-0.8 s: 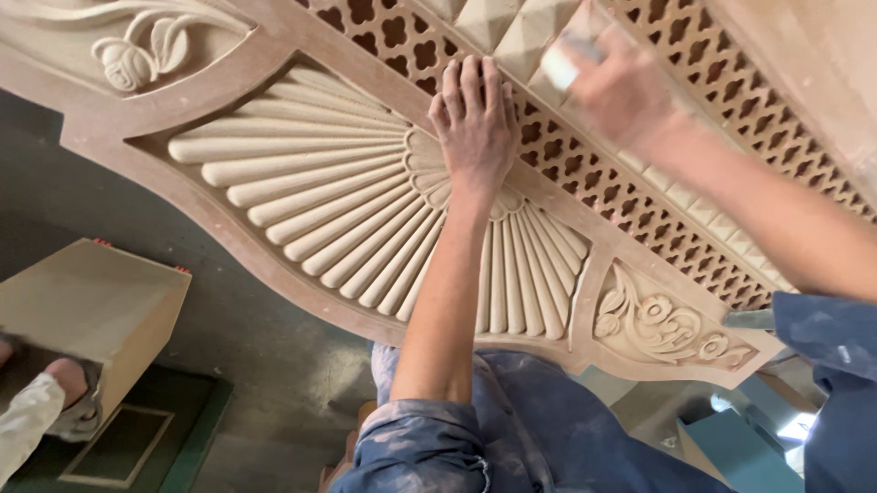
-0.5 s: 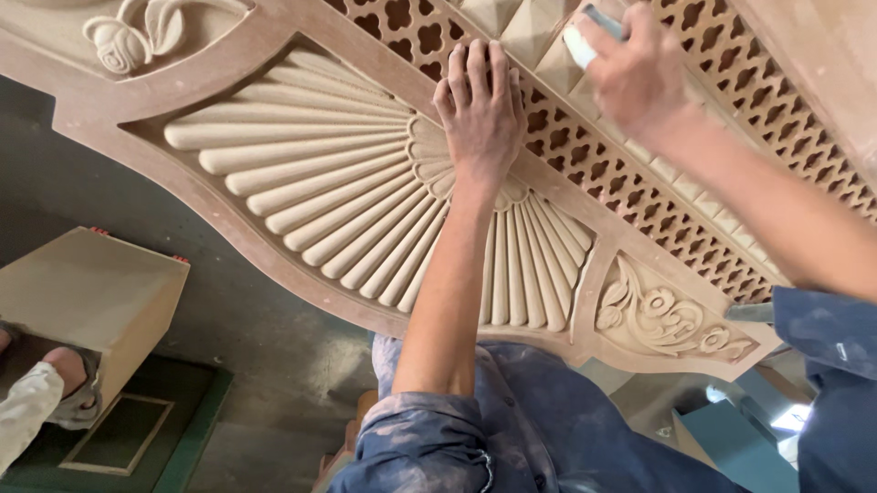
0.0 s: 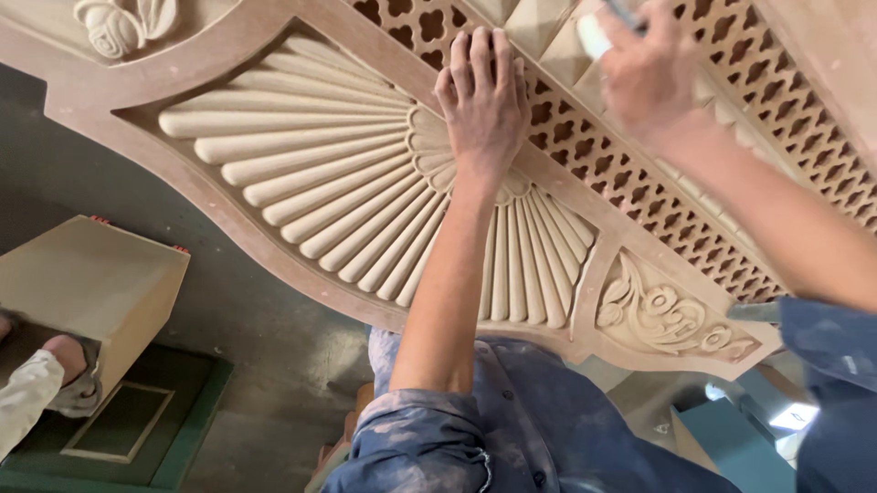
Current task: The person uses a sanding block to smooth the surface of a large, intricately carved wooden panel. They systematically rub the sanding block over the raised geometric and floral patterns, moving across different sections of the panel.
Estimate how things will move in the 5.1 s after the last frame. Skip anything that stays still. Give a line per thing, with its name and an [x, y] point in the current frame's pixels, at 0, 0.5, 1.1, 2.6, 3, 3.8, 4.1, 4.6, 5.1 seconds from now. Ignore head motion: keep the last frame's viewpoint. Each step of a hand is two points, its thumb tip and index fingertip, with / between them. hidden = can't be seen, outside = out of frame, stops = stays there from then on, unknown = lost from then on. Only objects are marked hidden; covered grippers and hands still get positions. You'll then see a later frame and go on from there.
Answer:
small gray sanding block: [623, 15] [595, 70] [628, 23] [619, 22] [607, 54] [653, 35] [650, 30] [617, 68] [622, 72]
right hand: [594, 59]/[585, 39] [591, 92]/[566, 73] [602, 62]/[599, 49] [583, 65]/[614, 13] [588, 71]/[610, 14] [608, 55]/[609, 38] [612, 75]/[610, 56] [608, 78]/[592, 69] [597, 99]/[596, 80]

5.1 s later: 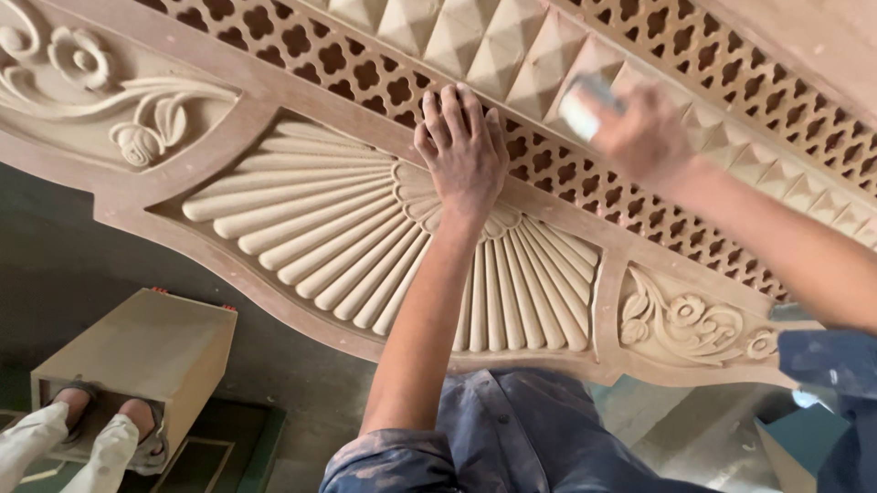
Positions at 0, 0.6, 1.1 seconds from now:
small gray sanding block: [599, 95] [606, 77] [584, 104]
right hand: [579, 122]/[574, 106] [586, 100]/[581, 93] [581, 100]/[576, 97]

